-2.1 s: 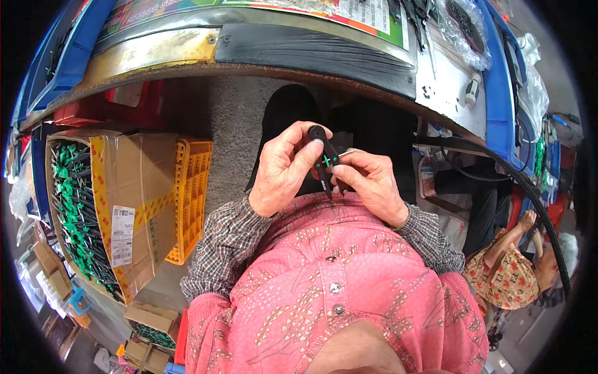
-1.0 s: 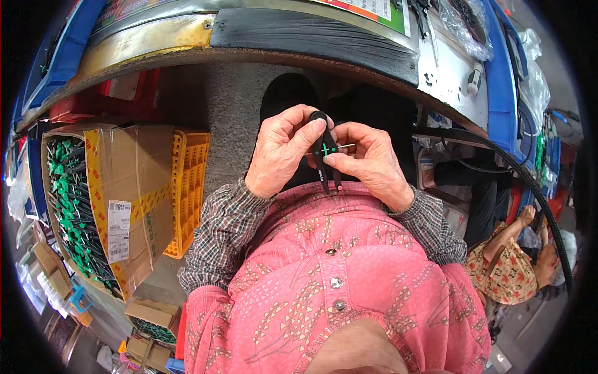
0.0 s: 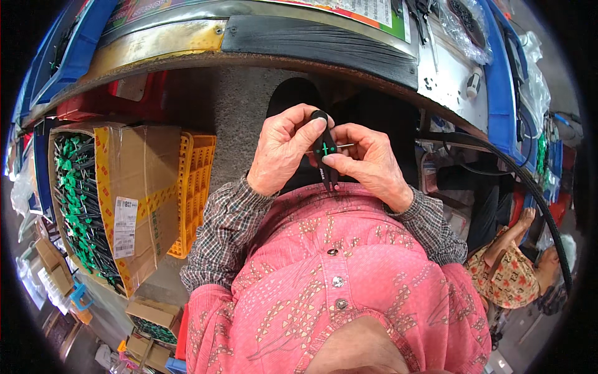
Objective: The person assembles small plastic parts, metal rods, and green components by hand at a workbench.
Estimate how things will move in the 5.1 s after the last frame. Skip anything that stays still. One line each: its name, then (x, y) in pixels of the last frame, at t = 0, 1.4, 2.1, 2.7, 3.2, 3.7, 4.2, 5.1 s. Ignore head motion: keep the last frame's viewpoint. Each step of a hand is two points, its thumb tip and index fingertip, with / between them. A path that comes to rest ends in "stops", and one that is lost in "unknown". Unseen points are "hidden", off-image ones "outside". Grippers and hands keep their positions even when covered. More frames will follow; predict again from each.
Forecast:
assembled black drawing compass with green wheel: (325, 148) (81, 15) (105, 10) (105, 10) hidden hidden hidden hidden
black compass leg with metal rod and green wheel: hidden outside outside outside outside outside outside (320, 78)
right hand: (328, 159)/(325, 145) (371, 95)/(365, 93) (370, 94)/(366, 95) (367, 94)/(364, 95) (362, 95)/(359, 96) (357, 101)/(354, 97) (354, 102)/(354, 93) (378, 95)/(380, 60)

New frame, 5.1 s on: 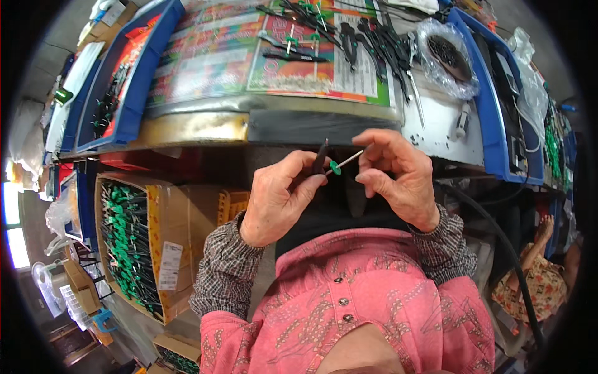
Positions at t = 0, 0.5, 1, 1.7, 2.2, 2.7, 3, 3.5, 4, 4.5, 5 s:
black compass leg with metal rod and green wheel: (320, 163) (329, 207) (326, 208) (349, 217) (350, 216) (348, 215) (351, 216) (351, 215) (350, 215) (353, 217) (349, 215)
left hand: (316, 175)/(323, 159) (334, 216)/(333, 184) (323, 223)/(333, 208) (345, 226)/(339, 216) (343, 221)/(338, 211) stops
right hand: (358, 172)/(358, 144) (360, 191)/(358, 190) (361, 196)/(359, 196) (359, 225)/(354, 209) (357, 224)/(351, 215) (354, 222)/(350, 212) (357, 221)/(353, 214) (357, 218)/(353, 213) (357, 218)/(354, 212) (356, 217)/(353, 212) (361, 214)/(357, 206)

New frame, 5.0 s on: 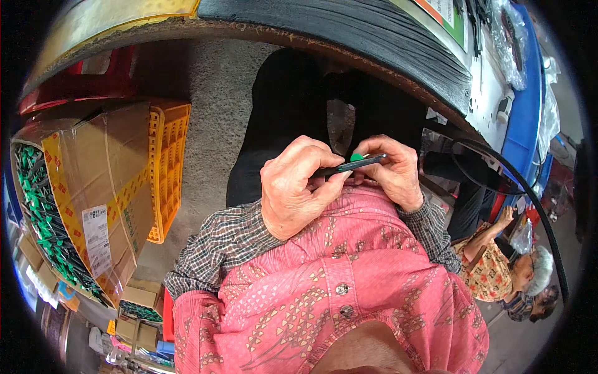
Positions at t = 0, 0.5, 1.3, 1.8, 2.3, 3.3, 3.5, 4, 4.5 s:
black compass leg with metal rod and green wheel: (348, 166) (347, 167) (349, 168) (348, 171) (353, 173) (338, 150) (327, 146) (302, 141) (288, 154)
left hand: (342, 175)/(337, 162) (341, 175)/(335, 161) (343, 176)/(335, 163) (342, 181)/(335, 168) (361, 182)/(366, 156) (360, 155)/(361, 137) (351, 148)/(351, 132) (331, 143)/(326, 124) (328, 151)/(328, 130)
right hand: (359, 165)/(356, 153) (361, 165)/(359, 159) (364, 163)/(360, 161) (363, 167)/(360, 164) (371, 168)/(369, 165) (483, 25)/(485, 21) outside outside unknown

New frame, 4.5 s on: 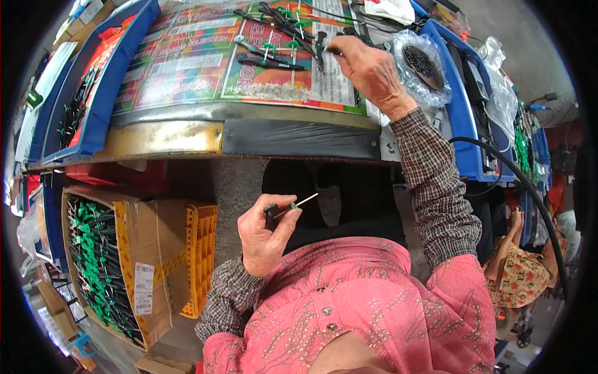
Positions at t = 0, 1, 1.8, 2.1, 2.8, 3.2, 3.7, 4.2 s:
black compass leg with metal rod and green wheel: (273, 216) (272, 219) (309, 232) (313, 230) (315, 223) stops
black compass leg with small green nut: (336, 75) (343, 109) (363, 208) (363, 207) (360, 208) (358, 209) stops
left hand: (294, 211)/(291, 200) (299, 216)/(295, 204) (336, 234)/(332, 222) (338, 232)/(334, 221) (338, 224)/(336, 216) stops
right hand: (340, 57)/(333, 43) (352, 122)/(350, 105) (365, 220)/(358, 211) (366, 221)/(359, 211) (361, 220)/(358, 211) (357, 222)/(356, 210) (354, 222)/(354, 210) (351, 222)/(352, 211)

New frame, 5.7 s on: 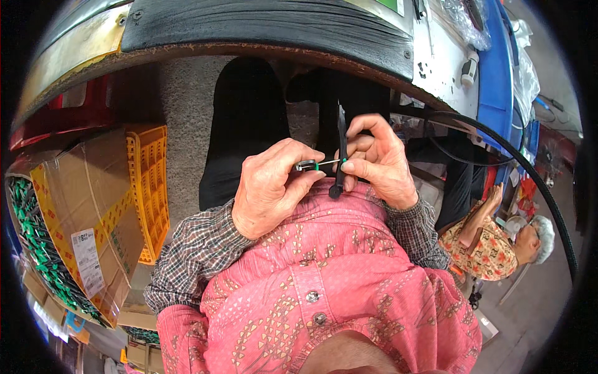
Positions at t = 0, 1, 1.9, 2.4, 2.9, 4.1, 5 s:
black compass leg with metal rod and green wheel: (305, 165) (282, 156) (287, 162) (293, 169) (297, 176) (293, 181) (294, 172)
black compass leg with small green nut: (342, 154) (335, 146) (332, 124) (324, 105) (324, 110) (311, 125) (308, 149)
left hand: (314, 176)/(315, 159) (312, 160)/(310, 144) (302, 151)/(307, 111) (313, 156)/(314, 106) (319, 168)/(301, 80) (295, 133)/(294, 102) (263, 114)/(290, 129)
right hand: (346, 161)/(348, 132) (340, 149)/(335, 141) (315, 153)/(325, 119) (304, 188)/(340, 95) (308, 182)/(332, 106) (309, 186)/(313, 128) (305, 180)/(306, 146)

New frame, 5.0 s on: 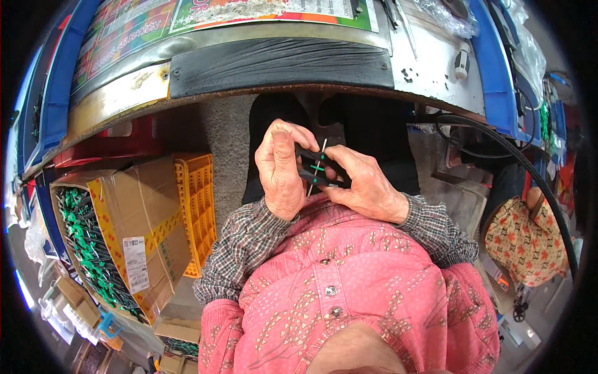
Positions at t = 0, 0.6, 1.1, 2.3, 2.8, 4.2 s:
left hand: (278, 133)/(304, 144) (273, 137)/(301, 153) (308, 165)/(299, 146) (300, 160)/(295, 142) (300, 151)/(303, 142) (295, 146)/(302, 145)
right hand: (327, 187)/(324, 157) (326, 177)/(321, 178) (327, 175)/(321, 176) (321, 178)/(319, 184) (321, 177)/(318, 177) (309, 177)/(308, 166)

